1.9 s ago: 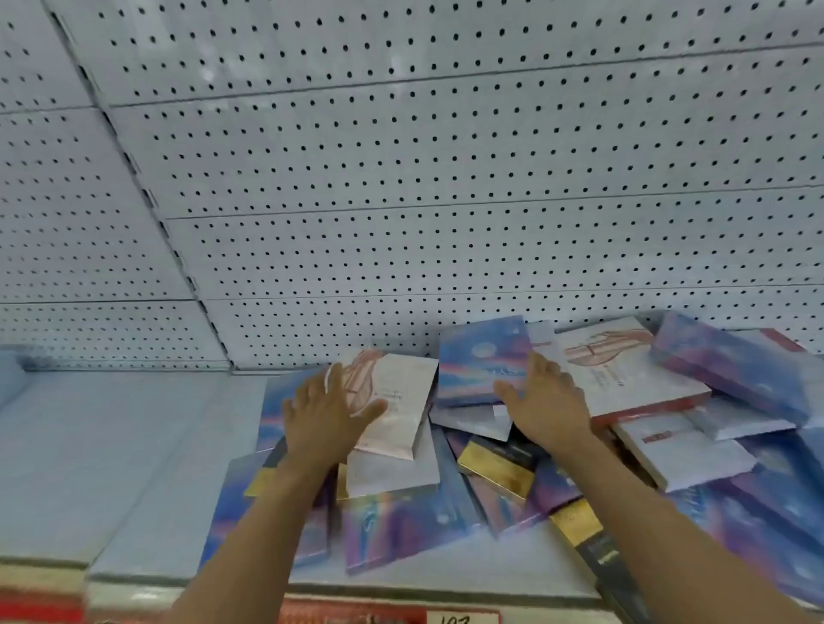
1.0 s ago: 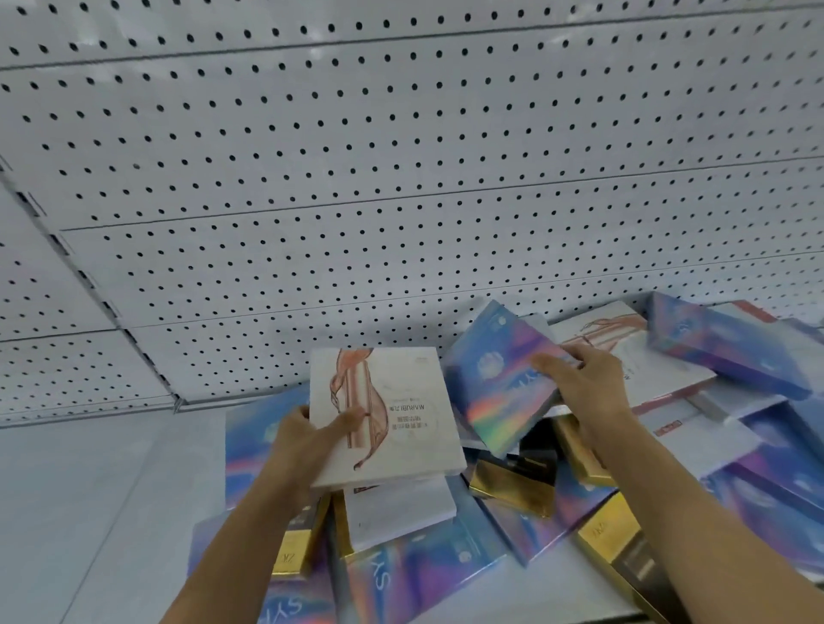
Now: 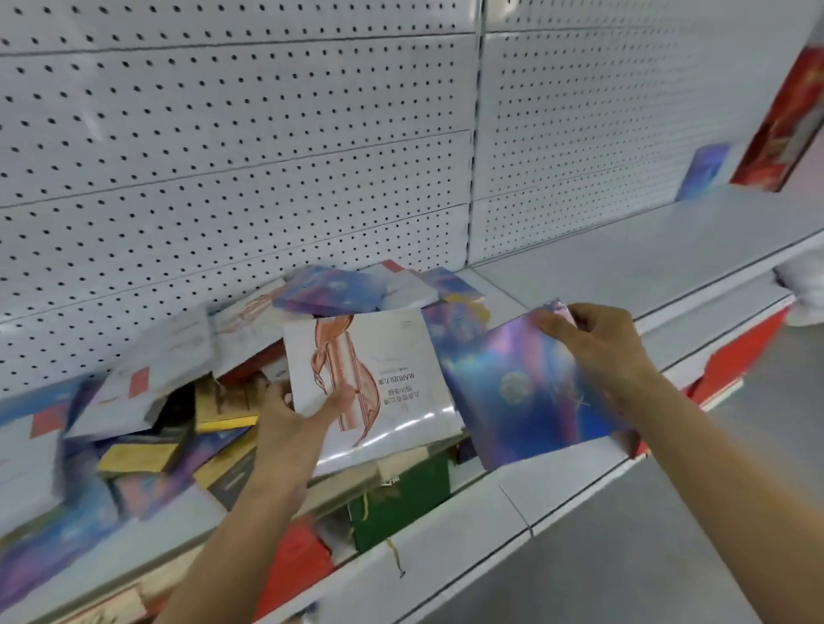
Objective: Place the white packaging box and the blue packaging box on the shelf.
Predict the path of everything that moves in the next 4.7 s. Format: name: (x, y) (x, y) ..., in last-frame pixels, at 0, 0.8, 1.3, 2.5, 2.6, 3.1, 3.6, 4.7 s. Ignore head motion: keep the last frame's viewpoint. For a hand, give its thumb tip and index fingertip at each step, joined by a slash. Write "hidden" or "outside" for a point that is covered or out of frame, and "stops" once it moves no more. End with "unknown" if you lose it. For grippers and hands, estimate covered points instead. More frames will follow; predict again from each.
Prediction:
white box with serum bottle picture: (371, 386) (547, 290) (552, 240) (579, 228) (575, 230) (554, 234) (539, 230) (539, 226)
blue holographic SYRINX box: (528, 386) (666, 269) (654, 227) (683, 206) (680, 207) (665, 213) (657, 214) (757, 194)
left hand: (354, 389)/(318, 374) (543, 281)/(512, 279) (554, 248)/(526, 233) (598, 195)/(576, 177) (600, 202)/(577, 181) (555, 219)/(544, 198) (530, 213)/(529, 190) (730, 186)/(729, 175)
right hand: (540, 313)/(559, 342) (657, 237)/(680, 245) (639, 205)/(651, 208) (650, 199)/(671, 193) (646, 200)/(667, 194) (635, 207)/(627, 199) (651, 201)/(640, 191) (766, 194)/(762, 191)

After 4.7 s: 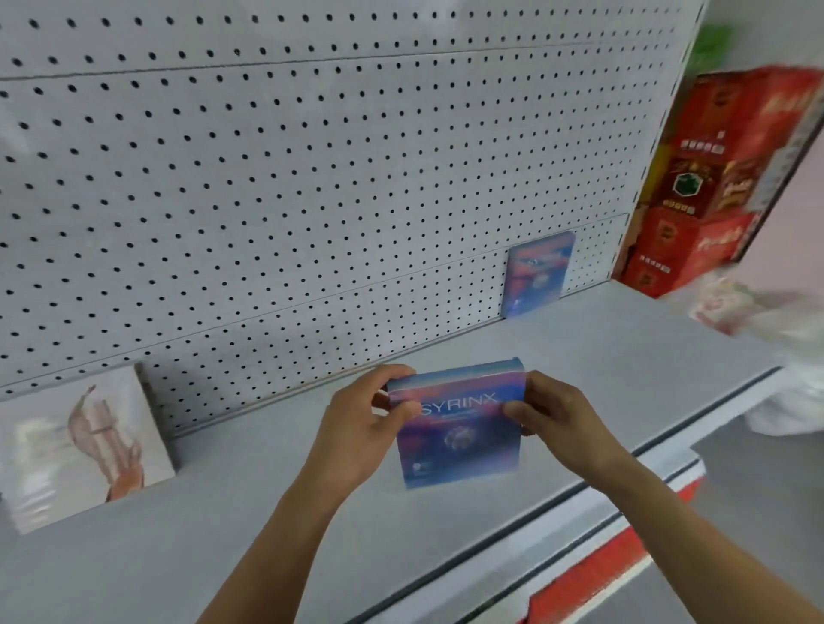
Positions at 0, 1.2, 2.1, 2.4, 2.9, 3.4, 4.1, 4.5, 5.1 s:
blue holographic SYRINX box: (460, 425) (555, 288) (552, 278) stops
left hand: (413, 397)/(413, 373) (536, 277)/(516, 252) (648, 343)/(597, 327) (679, 445)/(612, 424) outside unknown
right hand: (508, 405)/(501, 397) (581, 267)/(575, 266) (662, 339)/(635, 330) (680, 432)/(642, 407) outside unknown

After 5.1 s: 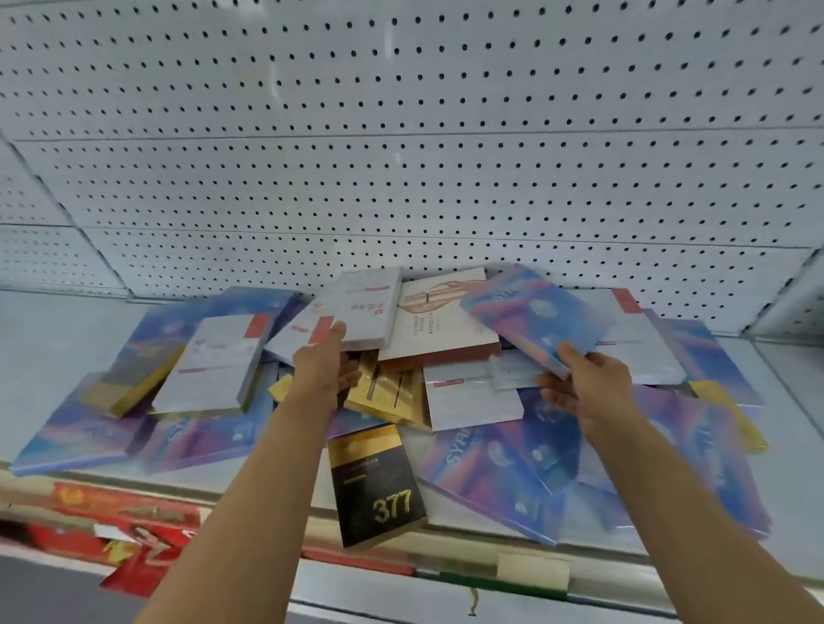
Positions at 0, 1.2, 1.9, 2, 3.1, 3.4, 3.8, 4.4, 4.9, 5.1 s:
blue holographic SYRINX box: (534, 318) outside outside outside outside outside outside outside outside outside
white box with red corner: (358, 306) (730, 450) outside outside outside outside outside outside outside outside
left hand: (346, 324)/(341, 343) (767, 436)/(733, 419) outside outside outside outside outside outside outside outside
right hand: (560, 341)/(554, 356) outside outside outside outside outside outside outside outside outside

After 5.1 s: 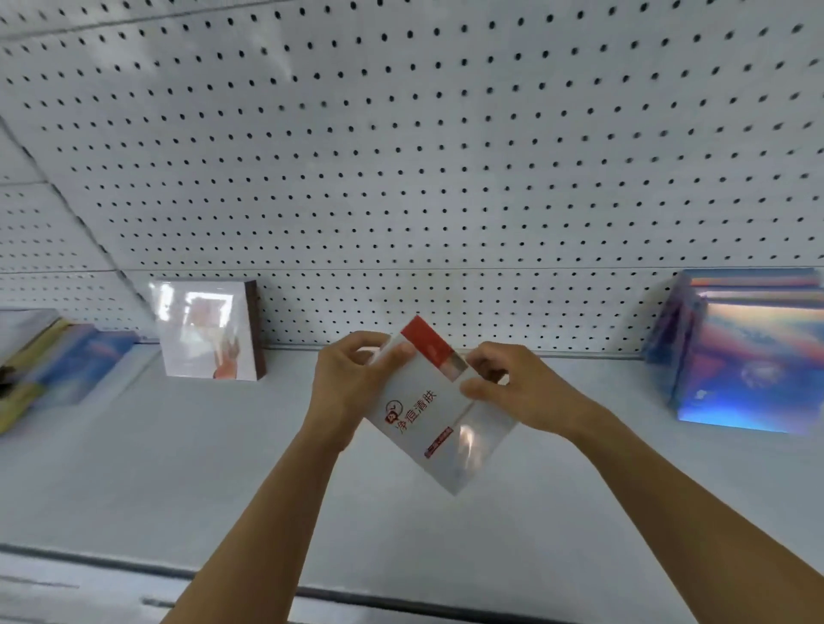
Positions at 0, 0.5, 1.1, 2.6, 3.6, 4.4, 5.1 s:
white box with red corner: (435, 404) (313, 348) (299, 328) stops
white box with red corner: outside outside outside outside outside outside (25, 394)
left hand: (411, 342)/(401, 345) (238, 348)/(205, 287) (232, 358)/(207, 285) outside outside outside outside
right hand: (460, 384)/(459, 374) (336, 359)/(342, 355) (315, 338)/(320, 331) outside outside outside outside

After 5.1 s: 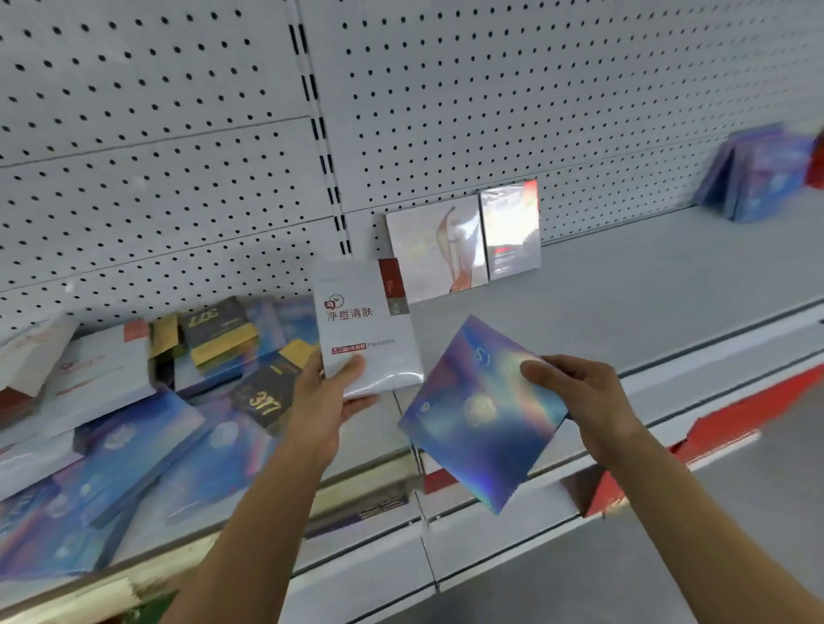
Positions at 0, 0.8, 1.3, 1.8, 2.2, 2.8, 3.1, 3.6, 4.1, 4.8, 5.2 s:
blue holographic SYRINX box: (485, 412) outside outside (818, 225) outside outside outside outside hidden hidden hidden
white box with red corner: (366, 325) (648, 296) (701, 228) (703, 210) (737, 199) (747, 198) (741, 199) (684, 222) (580, 251) (521, 241) (522, 238)
left hand: (359, 360)/(350, 343) (673, 325)/(645, 295) (714, 222)/(699, 218) (720, 203)/(704, 201) (771, 186)/(736, 192) (778, 189)/(753, 192) (773, 190)/(745, 193) (716, 211)/(684, 214) (589, 241)/(546, 213) (535, 231)/(498, 200) (561, 264)/(530, 228)
right hand: (522, 371)/(519, 371) outside outside outside (823, 160)/(822, 153) (801, 153)/(797, 145) (814, 146)/(804, 137) (721, 200)/(708, 198) (608, 234)/(609, 239) (545, 227)/(540, 222) (580, 255)/(567, 236)

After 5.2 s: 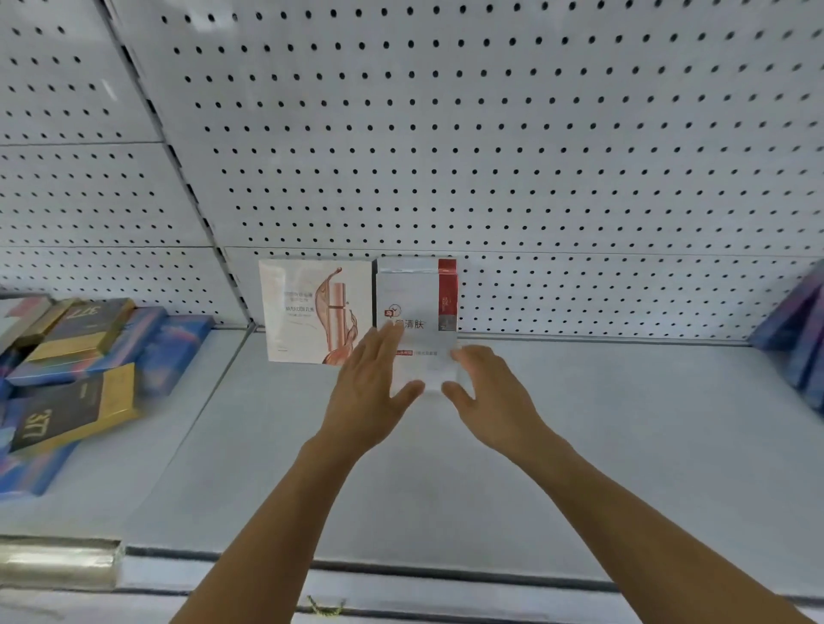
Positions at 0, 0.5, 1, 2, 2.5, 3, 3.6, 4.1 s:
white box with serum bottle picture: hidden hidden outside outside outside outside outside (19, 483)
white box with red corner: outside outside outside outside outside outside outside (119, 572)
left hand: (421, 381)/(397, 323) outside/(235, 528) outside outside outside outside outside outside/(21, 448)
right hand: (446, 379)/(453, 346) (299, 602)/(304, 549) outside outside outside outside outside (106, 613)/(146, 602)

